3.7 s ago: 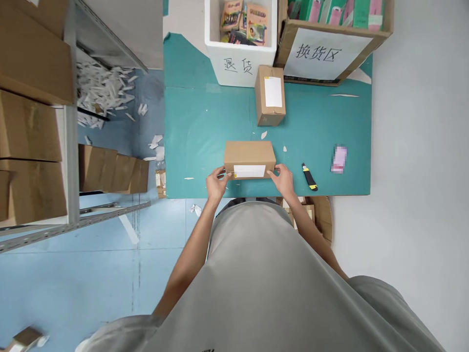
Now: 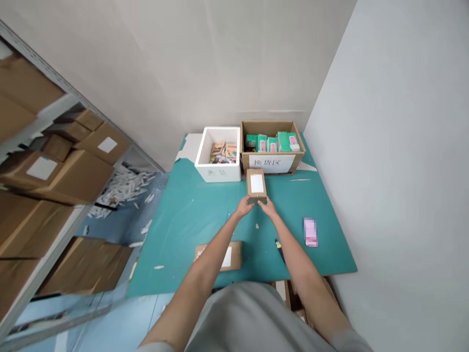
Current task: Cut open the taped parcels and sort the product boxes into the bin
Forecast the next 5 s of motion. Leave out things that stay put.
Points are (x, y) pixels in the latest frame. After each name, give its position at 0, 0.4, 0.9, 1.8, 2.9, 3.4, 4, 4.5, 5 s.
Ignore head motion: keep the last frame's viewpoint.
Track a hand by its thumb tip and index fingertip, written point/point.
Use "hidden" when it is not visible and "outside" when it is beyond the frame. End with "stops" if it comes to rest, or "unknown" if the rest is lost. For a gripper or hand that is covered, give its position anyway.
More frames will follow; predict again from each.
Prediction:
long cardboard parcel with white label: (219, 256) (219, 256) (204, 264) (192, 265) (195, 262) (218, 254) (217, 255) (206, 257) (210, 256)
yellow and black utility knife: (280, 249) (282, 251) (230, 250) (187, 267) (207, 259) (249, 252) (255, 252) (231, 256) (227, 252)
left hand: (257, 203)/(257, 196) (223, 251)/(218, 241) (205, 265)/(204, 250) (206, 267)/(211, 247) (202, 264)/(208, 247) (207, 262)/(208, 246) (198, 262)/(197, 248) (204, 258)/(199, 256) (205, 244)/(206, 244)
right hand: (256, 200)/(261, 194) (284, 258)/(288, 251) (241, 250)/(244, 249) (212, 263)/(217, 256) (230, 254)/(231, 255) (259, 255)/(258, 255) (252, 250)/(257, 255) (235, 254)/(243, 260) (239, 252)/(247, 253)

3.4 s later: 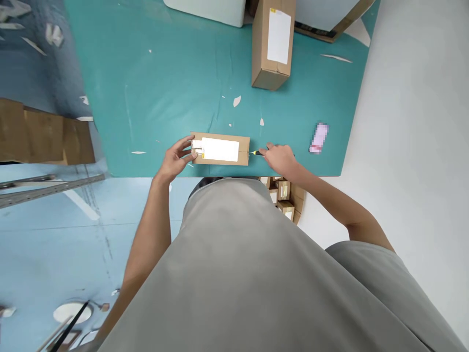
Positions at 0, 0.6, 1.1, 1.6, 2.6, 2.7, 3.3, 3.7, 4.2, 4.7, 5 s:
long cardboard parcel with white label: (221, 150) (218, 150) (206, 152) (208, 150) (185, 147) (186, 147) (191, 151) (194, 153) (210, 150) (222, 143) (221, 143)
yellow and black utility knife: (261, 153) (268, 152) (232, 158) (210, 150) (138, 159) (136, 159) (140, 170) (161, 189) (234, 161) (248, 149) (247, 149)
left hand: (199, 154)/(195, 135) (187, 153)/(179, 136) (192, 149)/(184, 145) (191, 132)/(192, 132) (203, 137)/(207, 132) (203, 136)/(208, 131) (203, 136)/(207, 129) (201, 137)/(206, 130) (236, 151)/(236, 142) (239, 151)/(240, 146) (238, 151)/(240, 146)
right hand: (264, 155)/(260, 155) (252, 149)/(256, 154) (237, 151)/(244, 158) (241, 149)/(249, 151) (205, 165)/(213, 153) (205, 165)/(213, 152) (204, 172)/(212, 162) (208, 187)/(213, 174) (248, 159)/(249, 148) stops

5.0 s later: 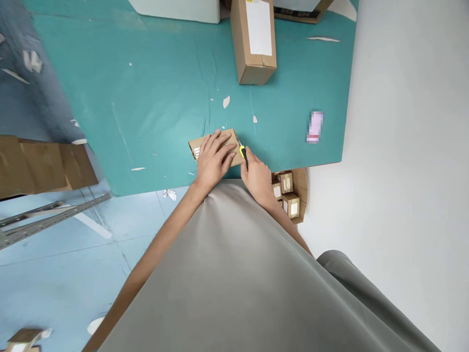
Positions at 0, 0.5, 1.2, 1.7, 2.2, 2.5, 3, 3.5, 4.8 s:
long cardboard parcel with white label: (217, 150) (217, 151) (217, 150) (217, 150) (218, 149) (210, 152) (189, 162) (227, 154) (225, 153)
yellow and black utility knife: (244, 154) (246, 160) (248, 166) (249, 168) (245, 157) (253, 163) (231, 154) (260, 144) hidden
left hand: (235, 153)/(236, 147) (236, 155)/(237, 146) (236, 154)/(237, 147) (235, 154)/(236, 146) (235, 154)/(237, 146) (226, 159)/(228, 146) (164, 175)/(157, 157) (212, 162)/(202, 144) (211, 163)/(204, 146)
right hand: (246, 160)/(246, 147) (246, 169)/(249, 156) (249, 173)/(251, 161) (249, 171)/(249, 157) (248, 166)/(249, 152) (252, 168)/(249, 158) (226, 148)/(223, 150) (256, 148)/(256, 143) unknown

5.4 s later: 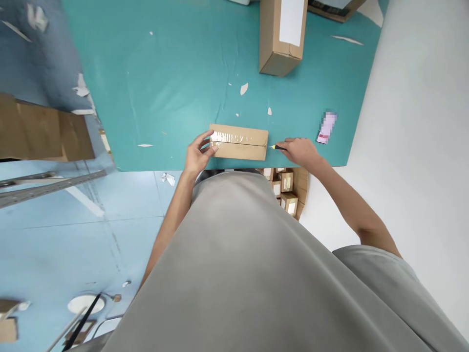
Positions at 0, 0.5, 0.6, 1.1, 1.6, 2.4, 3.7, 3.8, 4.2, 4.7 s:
long cardboard parcel with white label: (239, 143) (220, 141) (219, 142) (242, 137) (245, 138) (244, 139) (239, 140) (240, 139) stops
yellow and black utility knife: (279, 148) (258, 149) (258, 147) (270, 129) (238, 151) (227, 152) (273, 150) (273, 151) (273, 147) (268, 138)
left hand: (219, 146)/(213, 131) (190, 141)/(183, 131) (191, 141)/(185, 131) (218, 130)/(220, 124) (228, 128)/(226, 123) (228, 132)/(226, 128) (212, 143)/(220, 121) (218, 141)/(224, 116) (261, 149)/(266, 137) (259, 147)/(263, 136)
right hand: (281, 150)/(277, 147) (247, 144)/(253, 153) (246, 142)/(251, 152) (262, 132)/(265, 138) (230, 161)/(239, 142) (231, 164)/(236, 149) (269, 151)/(269, 146) (270, 152)/(269, 146) (271, 152)/(269, 141) (265, 148)/(269, 135)

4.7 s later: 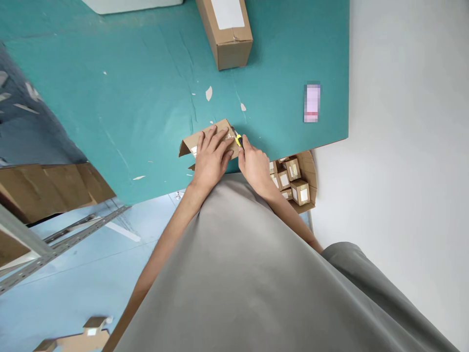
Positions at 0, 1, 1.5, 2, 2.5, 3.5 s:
long cardboard parcel with white label: (211, 145) (217, 151) (216, 147) (217, 149) (220, 143) (230, 138)
yellow and black utility knife: (239, 140) (249, 159) (278, 135) (273, 139) (273, 139) hidden
left hand: (234, 150)/(236, 138) (239, 157)/(238, 140) (213, 167)/(175, 141) (202, 164)/(202, 163) (199, 157)/(190, 155) (182, 136)/(193, 139)
right hand: (241, 150)/(243, 134) (248, 168)/(253, 153) (274, 140)/(283, 133) (236, 142)/(239, 152) (235, 142)/(252, 144) (251, 139)/(262, 140)

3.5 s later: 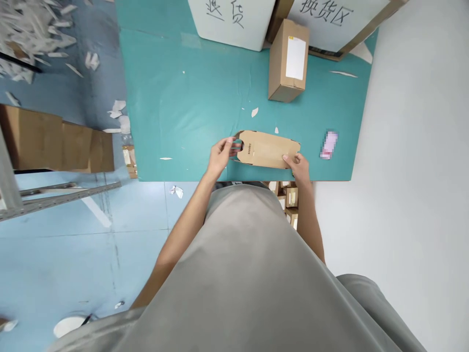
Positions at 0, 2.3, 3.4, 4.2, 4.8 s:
long cardboard parcel with white label: (267, 150) (268, 140) (284, 162) (263, 281) (221, 320)
left hand: (235, 136)/(237, 142) (224, 159)/(220, 135) (252, 169)/(248, 156) (262, 282)/(264, 271) (218, 320)/(222, 315)
right hand: (283, 155)/(289, 159) (319, 138)/(287, 123) (309, 213)/(312, 209) (255, 313)/(246, 307) (205, 327)/(204, 324)

